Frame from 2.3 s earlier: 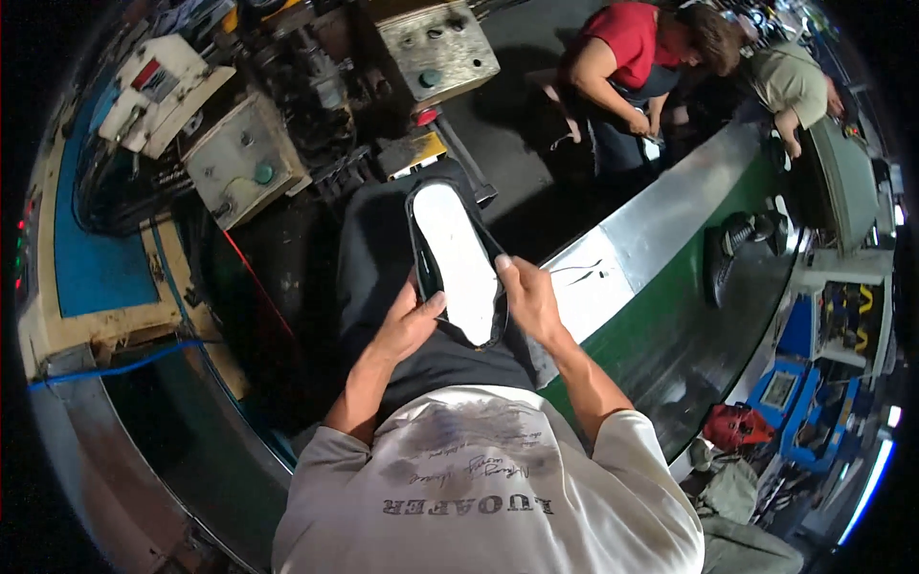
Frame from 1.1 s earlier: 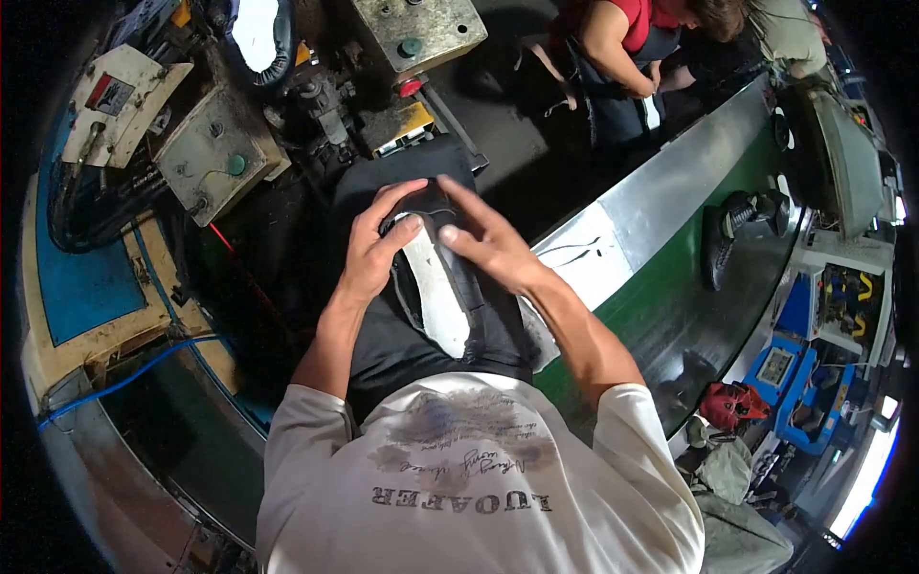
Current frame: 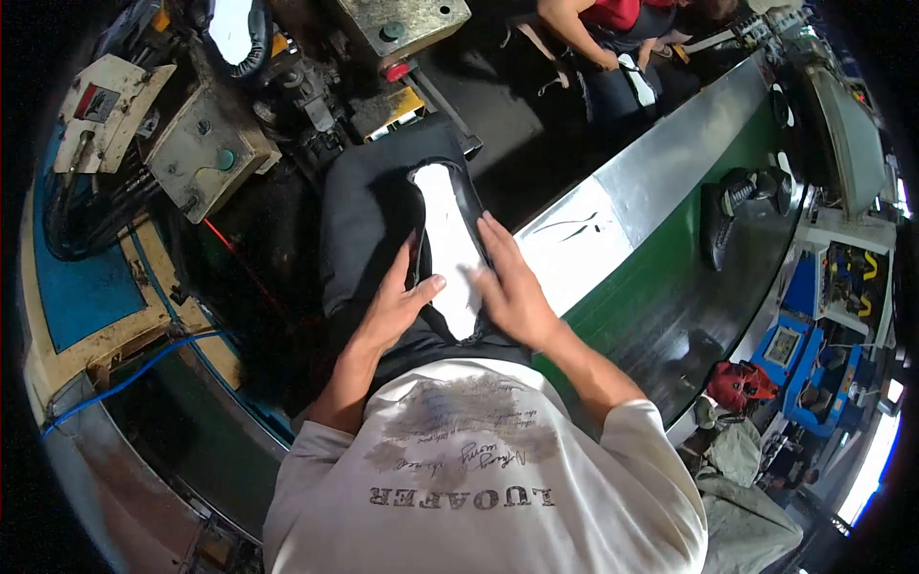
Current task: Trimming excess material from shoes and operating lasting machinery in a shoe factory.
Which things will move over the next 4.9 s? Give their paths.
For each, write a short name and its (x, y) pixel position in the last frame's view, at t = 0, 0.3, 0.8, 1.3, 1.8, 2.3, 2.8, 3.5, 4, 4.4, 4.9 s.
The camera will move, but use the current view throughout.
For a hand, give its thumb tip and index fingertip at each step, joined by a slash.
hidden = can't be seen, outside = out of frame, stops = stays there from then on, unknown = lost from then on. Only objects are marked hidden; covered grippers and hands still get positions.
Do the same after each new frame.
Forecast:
black shoe with white insole: (451, 247) (435, 227) (434, 223) outside outside (240, 11) (217, 12) outside outside outside outside
black shoe with white insole: (235, 33) (235, 33) (235, 33) (226, 29) (229, 251) (278, 259) (280, 263) (304, 192) (287, 162) (311, 178) (245, 352)
left hand: (443, 279)/(421, 233) (402, 199)/(383, 176) (379, 168)/(386, 165) (192, 29)/(214, 21) (199, 279)/(242, 243) (245, 277)/(283, 250) (250, 279)/(279, 255) (270, 197)/(298, 183) (259, 181)/(263, 155) (301, 210)/(275, 167) (241, 373)/(227, 376)
right hand: (467, 275)/(480, 229) (457, 312)/(437, 260) (464, 309)/(443, 272) (336, 102)/(311, 45) (239, 62)/(230, 20) (261, 5)/outside (248, 82)/(232, 27) (202, 19)/outside (187, 14)/outside (332, 188)/(336, 155) (438, 202)/(436, 190)

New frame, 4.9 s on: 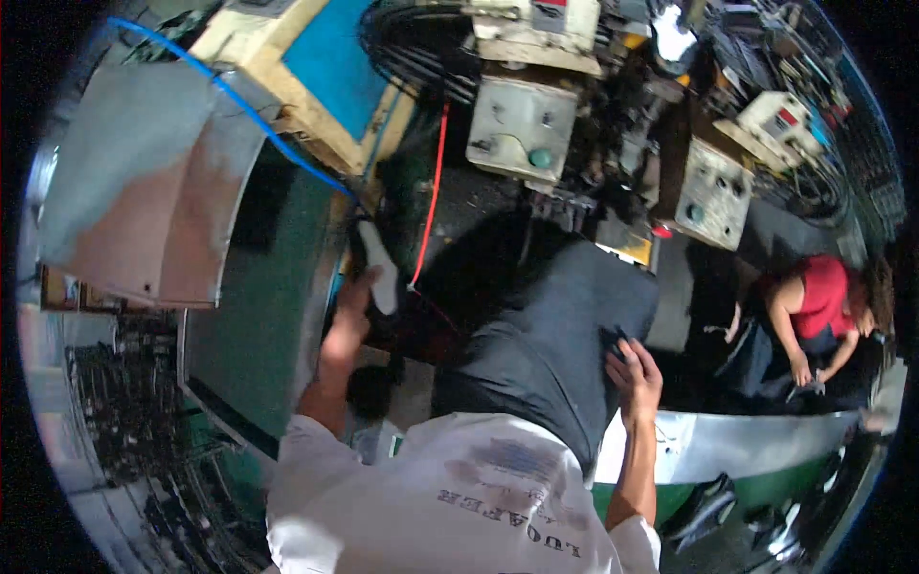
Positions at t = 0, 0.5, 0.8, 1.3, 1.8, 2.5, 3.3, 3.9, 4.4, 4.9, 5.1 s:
black shoe with white insole: (672, 36) (672, 36) (672, 36) (672, 36) (672, 36) (672, 36) (672, 36) (672, 36) (649, 92) (532, 161) (537, 180)
black shoe with white insole: (696, 514) (696, 514) (696, 514) (694, 495) (668, 443) (616, 362) (618, 347) (648, 332) (715, 132) (662, 83) (661, 81)
left hand: (359, 278)/(338, 264) (385, 243)/(397, 229) (486, 257)/(491, 244) (573, 268)/(575, 261) (684, 358)/(683, 372) (612, 277)/(610, 273) (602, 274)/(601, 272) (603, 200)/(605, 206) (603, 85)/(609, 81) (474, 199)/(490, 187) (487, 218)/(498, 202)
right hand: (625, 339)/(622, 327) (644, 417)/(641, 408) (650, 524)/(657, 533) (649, 508)/(651, 509) (616, 460)/(632, 454) (573, 394)/(604, 363) (571, 409)/(581, 370) (595, 403)/(616, 366) (674, 215)/(691, 161) (618, 138)/(639, 95) (615, 135)/(641, 93)

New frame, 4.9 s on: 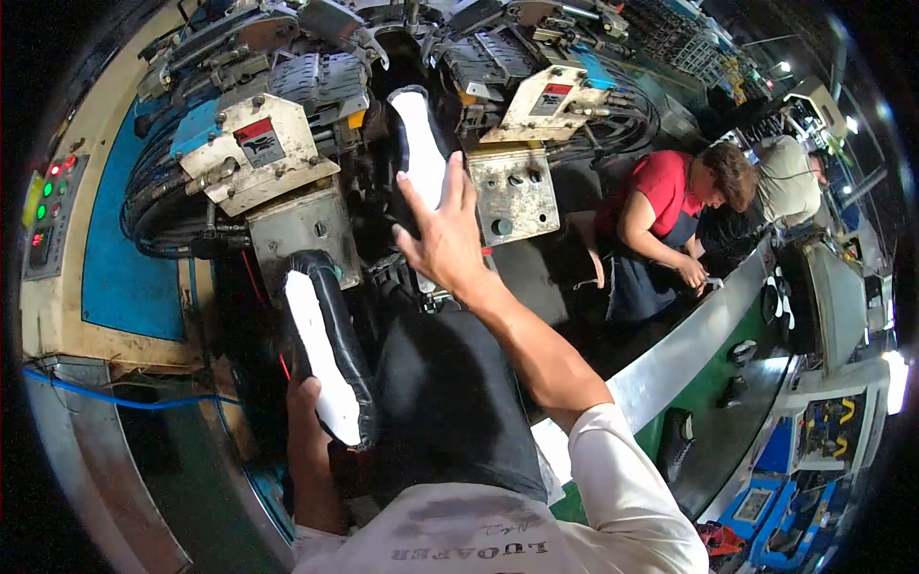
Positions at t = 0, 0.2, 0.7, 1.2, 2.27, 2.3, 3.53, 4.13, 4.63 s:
black shoe with white insole: (327, 349) (343, 356) (387, 299) (400, 297) (517, 415) (516, 416) hidden hidden hidden
black shoe with white insole: (422, 155) (420, 154) (399, 119) (423, 194) stops
black shoe with white insole: (676, 443) (676, 443) (676, 443) (676, 443) (676, 443) (676, 443) (676, 443) (659, 449) (640, 475)
left hand: (308, 383)/(317, 344) (328, 387)/(332, 350) (367, 341)/(359, 316) (387, 333)/(368, 296) (485, 441)/(465, 380) (483, 441)/(464, 382) (265, 384)/(263, 371) (350, 365)/(352, 354) (538, 412)/(542, 392)
right hand: (404, 233)/(406, 178) (400, 233)/(405, 177) (380, 128)/(388, 82) (384, 178)/(392, 131) (503, 368)/(511, 338) (507, 366)/(512, 334) (569, 395)/(560, 384) (649, 470)/(667, 465) (636, 471)/(625, 470)

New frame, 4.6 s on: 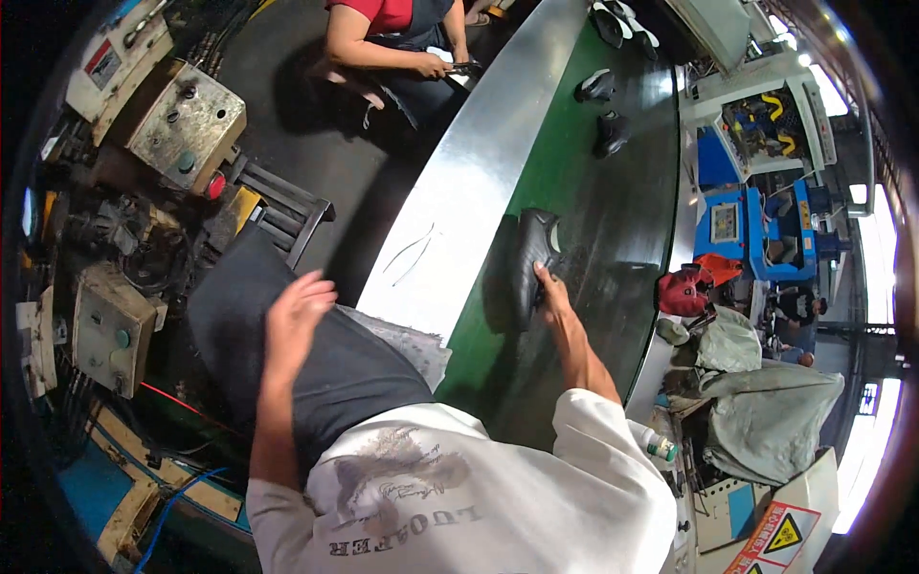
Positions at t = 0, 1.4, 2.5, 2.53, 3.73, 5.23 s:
black shoe with white insole: (70, 266) (70, 266) (70, 266) (70, 266) (70, 266) (130, 418)
black shoe with white insole: (536, 265) (176, 441) (174, 429) (177, 426) (225, 358) hidden
left hand: (315, 304)/(312, 278) (200, 350)/(197, 324) (216, 341)/(212, 311) (217, 338)/(213, 309) (283, 376)/(277, 336) (133, 456)/(145, 402)
right hand: (532, 261)/(525, 264) (286, 346)/(302, 349) (237, 353)/(219, 297) (239, 354)/(220, 297) (326, 391)/(277, 361) (91, 301)/(67, 275)

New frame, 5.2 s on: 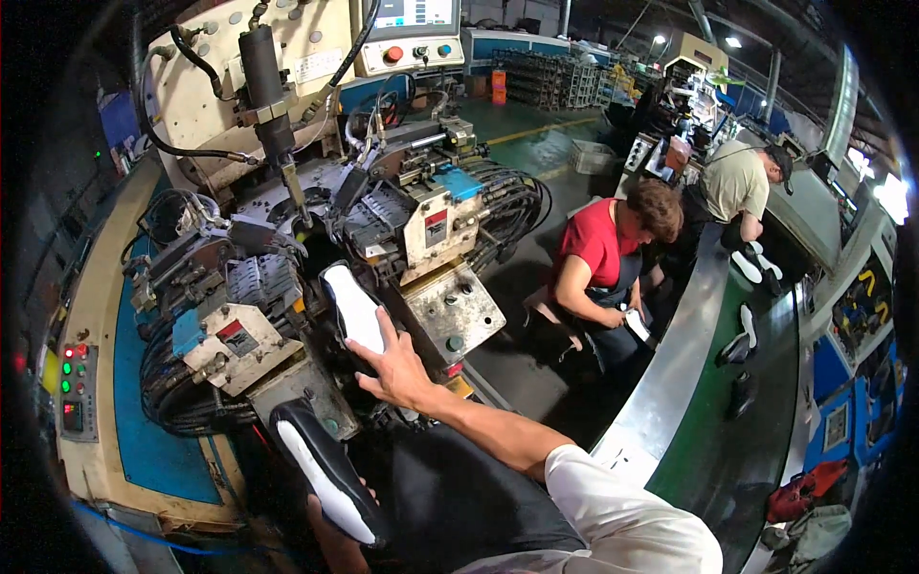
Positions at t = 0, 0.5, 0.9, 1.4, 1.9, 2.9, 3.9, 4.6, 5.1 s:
black shoe with white insole: (327, 474) (368, 492) (381, 454) (376, 430) (435, 464) outside hidden hidden hidden
black shoe with white insole: (355, 313) (348, 304) (328, 259) (323, 253) (338, 281) (377, 347) stops
black shoe with white insole: (742, 395) (742, 395) (742, 395) (742, 395) (742, 395) (742, 395) (742, 395) (749, 402) (711, 473)
left hand: (300, 495)/(340, 473) (336, 506)/(378, 490) (353, 462)/(380, 455) (360, 448)/(355, 423) (437, 491)/(402, 453) outside (492, 460)/(501, 455) (290, 561)/(272, 549) (448, 458)/(454, 451)
right hand: (361, 379)/(348, 343) (355, 372)/(340, 330) (324, 314)/(315, 275) (315, 301)/(309, 266) (416, 434)/(423, 395) (485, 502)/(478, 497) outside (721, 436)/(727, 445) (654, 521)/(666, 519)

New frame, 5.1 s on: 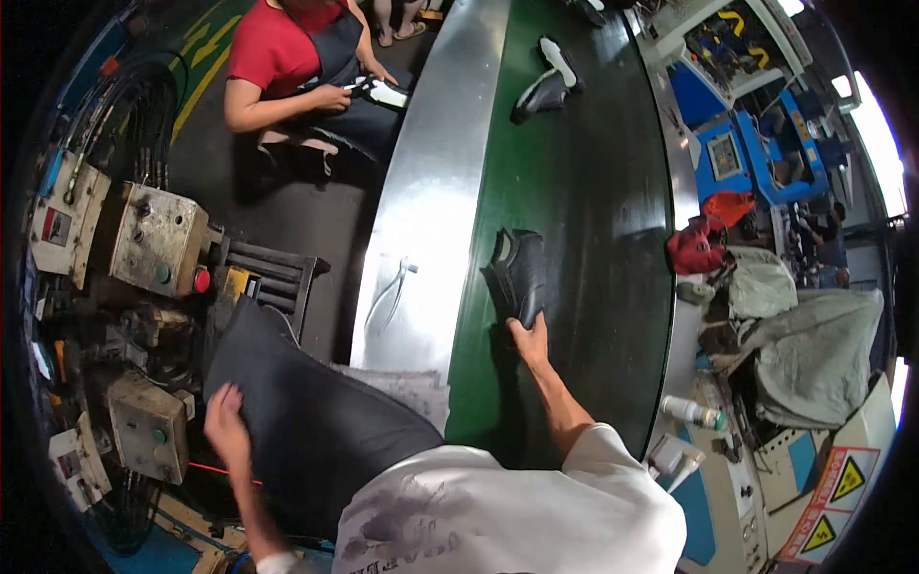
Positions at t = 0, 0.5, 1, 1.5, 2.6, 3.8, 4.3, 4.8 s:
black shoe with white insole: (523, 276) (298, 390) (252, 459) (262, 461) (229, 493) (265, 446) (244, 450) (249, 448)
left hand: (225, 400)/(228, 386) (244, 330)/(272, 311) (253, 449)/(237, 425) (230, 420)/(222, 398) (235, 506)/(208, 472) (236, 425)/(230, 391) (301, 445)/(278, 416) (220, 396)/(217, 387)
right hand: (510, 321)/(528, 307) (312, 398)/(317, 352) (291, 420)/(283, 401) (246, 436)/(232, 380) (307, 440)/(244, 437) (258, 408)/(239, 378) (308, 444)/(281, 387) (335, 448)/(284, 458)

